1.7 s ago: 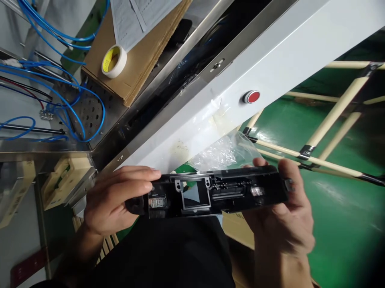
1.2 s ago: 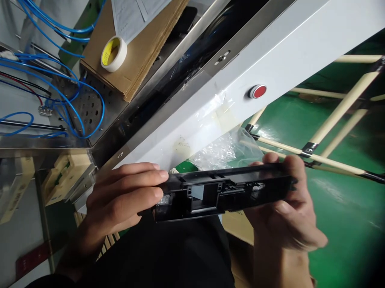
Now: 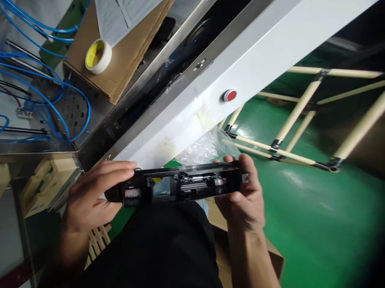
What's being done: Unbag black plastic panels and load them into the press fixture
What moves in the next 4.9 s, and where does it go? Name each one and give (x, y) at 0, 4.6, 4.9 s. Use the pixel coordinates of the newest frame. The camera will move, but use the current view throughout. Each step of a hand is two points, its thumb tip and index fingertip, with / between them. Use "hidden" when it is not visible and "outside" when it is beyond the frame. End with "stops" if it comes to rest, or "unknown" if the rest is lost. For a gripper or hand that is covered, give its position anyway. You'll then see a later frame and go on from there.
black plastic panel: (177, 184) (125, 191) (115, 188)
left hand: (131, 183)/(136, 174) (84, 216)/(56, 193) (76, 220)/(50, 194)
right hand: (229, 189)/(243, 157) (170, 183)/(174, 147) (157, 177)/(159, 145)

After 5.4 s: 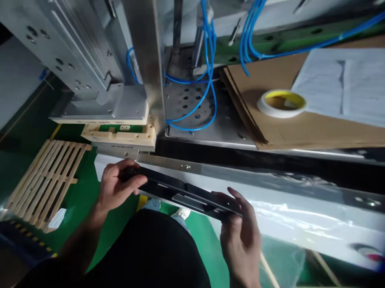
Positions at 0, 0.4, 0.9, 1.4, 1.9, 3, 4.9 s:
black plastic panel: (182, 194) (137, 167) (118, 150) (129, 173) (132, 179) (133, 180) (136, 178)
left hand: (148, 175)/(141, 175) (103, 149)/(104, 167) (85, 146)/(79, 138) (115, 171)/(112, 157) (122, 178)/(118, 165) stops
right hand: (228, 213)/(224, 190) (145, 173)/(141, 148) (117, 153)/(115, 132) (130, 173)/(130, 153) (134, 178)/(133, 159) (133, 175)/(136, 162) unknown

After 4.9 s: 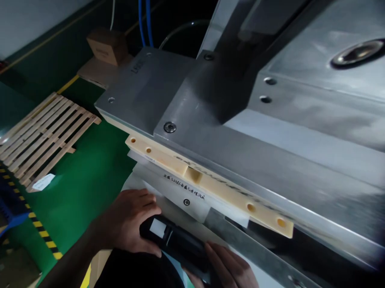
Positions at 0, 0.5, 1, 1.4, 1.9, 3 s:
black plastic panel: (174, 242) (181, 244) (178, 243) (196, 190) (198, 163) (183, 159)
left hand: (164, 260)/(156, 217) (167, 261)/(161, 222) (162, 261)/(162, 218) (165, 193)/(173, 168) (178, 162)/(171, 145) (171, 246)/(171, 245)

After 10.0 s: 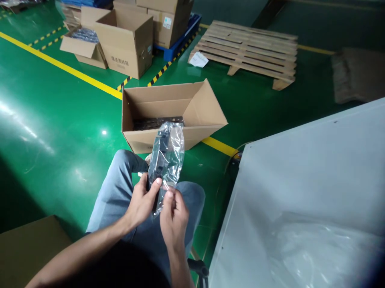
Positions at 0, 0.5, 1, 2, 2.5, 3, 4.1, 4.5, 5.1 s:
black panel in clear plastic bag: (162, 164) (166, 171) (156, 156) (138, 151) (130, 156) (139, 159) (153, 169) (152, 172) (157, 176)
left hand: (159, 175)/(156, 180) (162, 184)/(158, 188) (152, 172)/(148, 175) (145, 159)/(144, 162) (135, 155)/(138, 156) (141, 166)/(144, 166) (150, 178)/(156, 177) (161, 177)/(159, 176) (155, 185)/(154, 186)
right hand: (168, 189)/(161, 184) (180, 176)/(167, 181) (162, 183)/(160, 183) (157, 200)/(152, 195) (186, 193)/(182, 193) (164, 191)/(156, 191) (167, 190)/(158, 194) (162, 199)/(158, 194) (171, 196)/(165, 188)

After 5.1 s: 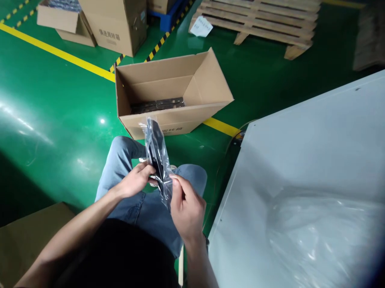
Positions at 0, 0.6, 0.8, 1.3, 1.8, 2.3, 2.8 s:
black panel in clear plastic bag: (159, 160) (158, 156) (157, 156) (159, 154) (157, 155) (165, 183) (175, 186)
left hand: (157, 170)/(156, 171) (168, 174)/(162, 166) (174, 174)/(162, 173) (176, 175)/(158, 176) (170, 175)/(160, 172) (165, 184)/(158, 177) (171, 194)/(173, 186)
right hand: (175, 180)/(168, 173) (168, 180)/(163, 173) (172, 178)/(166, 172) (182, 173)/(174, 171) (184, 175)/(176, 173) (217, 190)/(197, 187) (191, 175)/(211, 158)

